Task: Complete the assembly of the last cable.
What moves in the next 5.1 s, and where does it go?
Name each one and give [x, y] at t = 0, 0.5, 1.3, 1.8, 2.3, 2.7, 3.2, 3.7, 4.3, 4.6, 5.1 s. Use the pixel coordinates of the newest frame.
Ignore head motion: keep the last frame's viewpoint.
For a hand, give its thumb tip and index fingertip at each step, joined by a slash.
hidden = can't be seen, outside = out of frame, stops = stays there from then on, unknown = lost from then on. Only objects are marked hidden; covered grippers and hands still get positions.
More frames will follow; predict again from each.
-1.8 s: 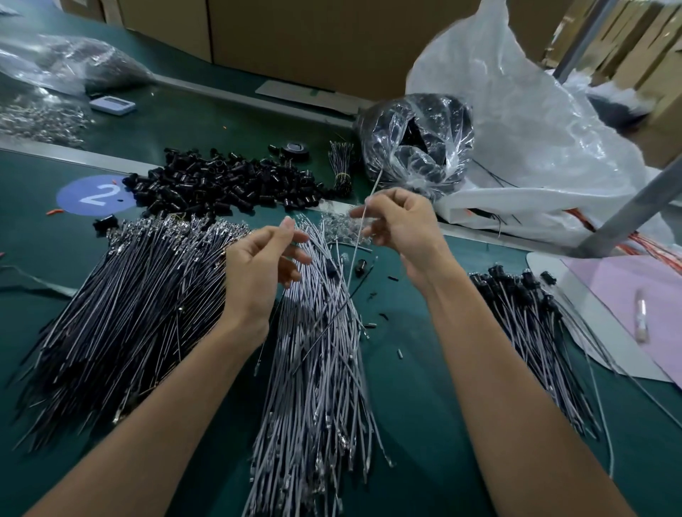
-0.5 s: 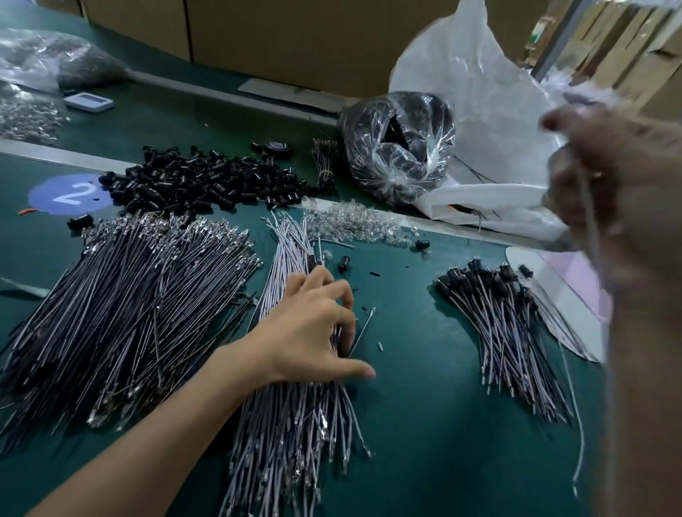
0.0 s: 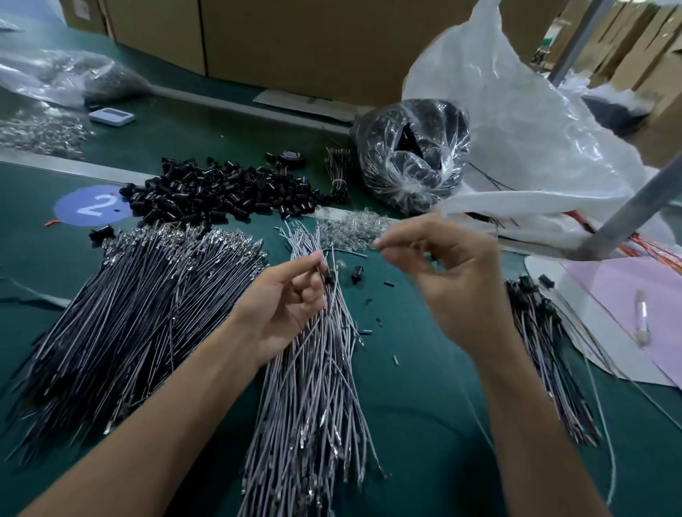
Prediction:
long grey wire: [453, 357] [349, 276] [456, 366] [440, 353] [452, 350] [455, 348] [456, 350] [458, 355] [450, 353] [450, 357] [468, 383]
short black wire: [322, 279] [334, 272] [369, 260] [358, 263] [358, 252] [361, 254] [362, 259] [363, 263] [361, 268] [377, 339] [389, 343]
black plastic socket housing: hidden hidden hidden hidden [330, 250] [322, 246] [326, 247] [333, 255] [347, 266] [351, 268] [346, 258]
left hand: [324, 259]/[328, 271] [333, 272]/[341, 274] [243, 212]/[247, 209] [230, 208]/[240, 207] [329, 261]/[334, 240] [325, 257]/[323, 235] [329, 257]/[328, 236] [337, 263]/[336, 241] [347, 275]/[350, 255] [354, 277]/[351, 253] [339, 260]/[338, 243]
right hand: [379, 252]/[375, 240] [335, 281]/[333, 268] [380, 268]/[372, 258] [370, 272]/[363, 265] [379, 263]/[373, 255] [380, 261]/[375, 255] [377, 265]/[374, 258] [376, 267]/[374, 260] [364, 273]/[362, 264] [365, 268]/[362, 262] [371, 259]/[373, 252]

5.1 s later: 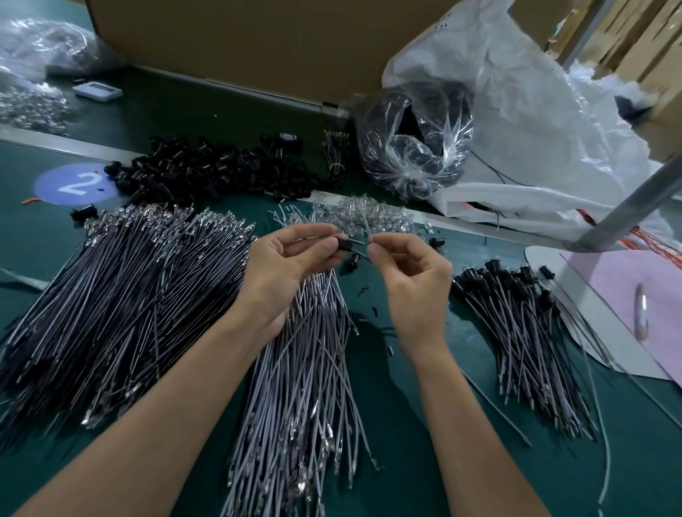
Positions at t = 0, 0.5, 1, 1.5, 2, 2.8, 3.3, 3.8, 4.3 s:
long grey wire: [467, 376] [458, 344] [457, 336] [474, 375] [474, 380] [363, 235] [361, 234] [359, 237] [367, 231]
short black wire: [386, 334] [395, 345] [370, 305] [377, 342] [372, 328] [352, 239] [350, 237] [352, 240] [356, 222]
black plastic socket housing: [342, 244] [330, 234] [346, 245] [355, 256] [356, 255] [396, 248] [391, 248] [386, 250] [395, 243]
left hand: [335, 246]/[334, 228] [323, 237]/[321, 221] [339, 247]/[336, 227] [346, 265]/[348, 248] [334, 243]/[335, 244] [272, 211]/[265, 200] [280, 200]/[258, 187] [301, 219]/[291, 209] [328, 229]/[292, 186]
right hand: [368, 246]/[371, 238] [372, 256]/[369, 248] [369, 253]/[369, 247] [355, 263]/[356, 240] [360, 263]/[365, 250] [391, 256]/[398, 246] [388, 256]/[396, 250] [382, 259]/[390, 250] [390, 250]/[398, 247]

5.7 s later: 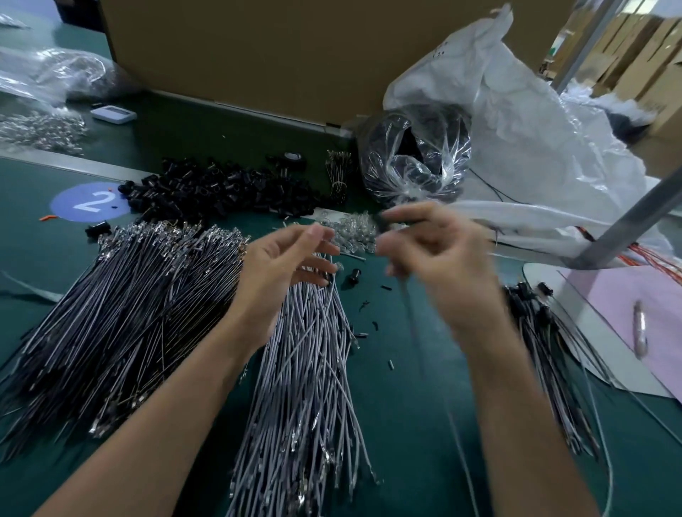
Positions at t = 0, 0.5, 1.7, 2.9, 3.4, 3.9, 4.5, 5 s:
long grey wire: [442, 400] [397, 385] [371, 387] [372, 389] [379, 394] stops
short black wire: [408, 304] [368, 324] [350, 301] [352, 313] [353, 312] [353, 314] stops
black plastic socket housing: [382, 223] [334, 252] [336, 258] [338, 261] stops
left hand: [320, 232]/[331, 236] [351, 257]/[339, 237] [337, 245]/[343, 239] [334, 245]/[335, 242] [335, 249]/[337, 246] [338, 250]/[336, 244] [339, 254]/[335, 254] [344, 255]/[343, 245]
right hand: [382, 238]/[388, 217] [339, 279]/[337, 282] [328, 271]/[350, 239] [330, 274]/[337, 261] [333, 279]/[337, 263] [332, 279]/[337, 264] [328, 277]/[326, 273] [335, 275]/[329, 273]

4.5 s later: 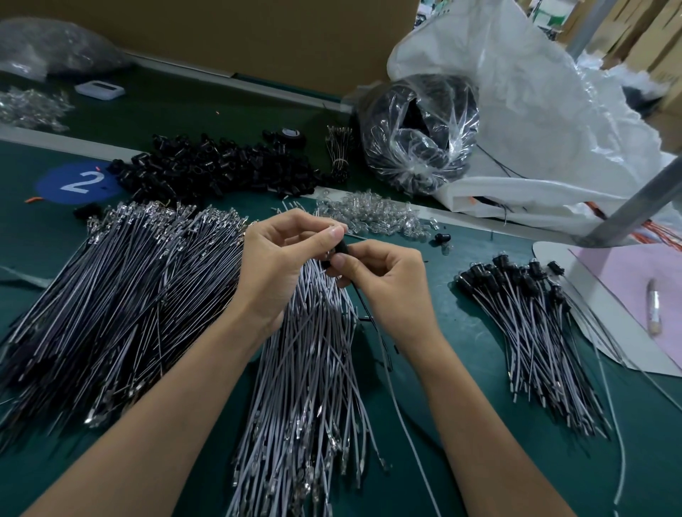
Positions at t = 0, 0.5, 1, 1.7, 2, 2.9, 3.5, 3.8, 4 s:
long grey wire: [390, 384] [385, 382] [390, 380] [386, 380] [345, 378] [332, 380] [325, 383] stops
short black wire: [359, 298] [356, 300] [359, 298] [338, 259] [304, 272] hidden hidden hidden hidden
black plastic socket housing: [340, 247] [345, 246] [346, 226] [335, 218] [309, 207] [319, 227] [343, 241] [347, 243] [354, 251]
small clear plastic insert: hidden hidden hidden hidden hidden [353, 230] [353, 235] [354, 239] [359, 248]
left hand: [343, 233]/[339, 233] [349, 234]/[347, 224] [356, 244]/[361, 225] [348, 232]/[353, 223] [313, 212]/[321, 211] [323, 232]/[316, 223] [345, 252]/[345, 235] [345, 253]/[347, 237] [348, 257]/[352, 243]
right hand: [331, 258]/[330, 254] [338, 256]/[332, 254] [344, 251]/[337, 253] [327, 264]/[331, 272] [336, 249]/[324, 256] [361, 231]/[352, 232] [363, 239]/[354, 231] [359, 244]/[352, 234] [359, 251]/[357, 242]

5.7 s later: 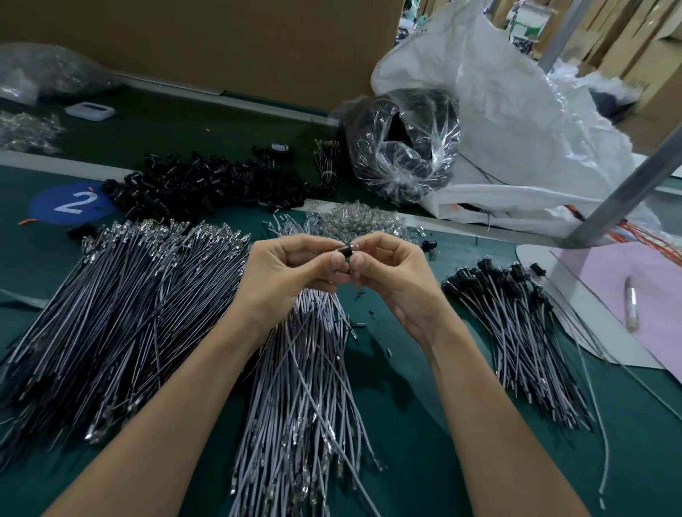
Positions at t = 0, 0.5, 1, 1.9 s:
long grey wire: [309, 392] [499, 357] [629, 333] [604, 341]
black plastic socket housing: [345, 253] [475, 243] [560, 237] [543, 269]
left hand: [341, 262]/[343, 246] [315, 214]/[333, 221] [313, 222]/[333, 231] [323, 227]/[337, 235]

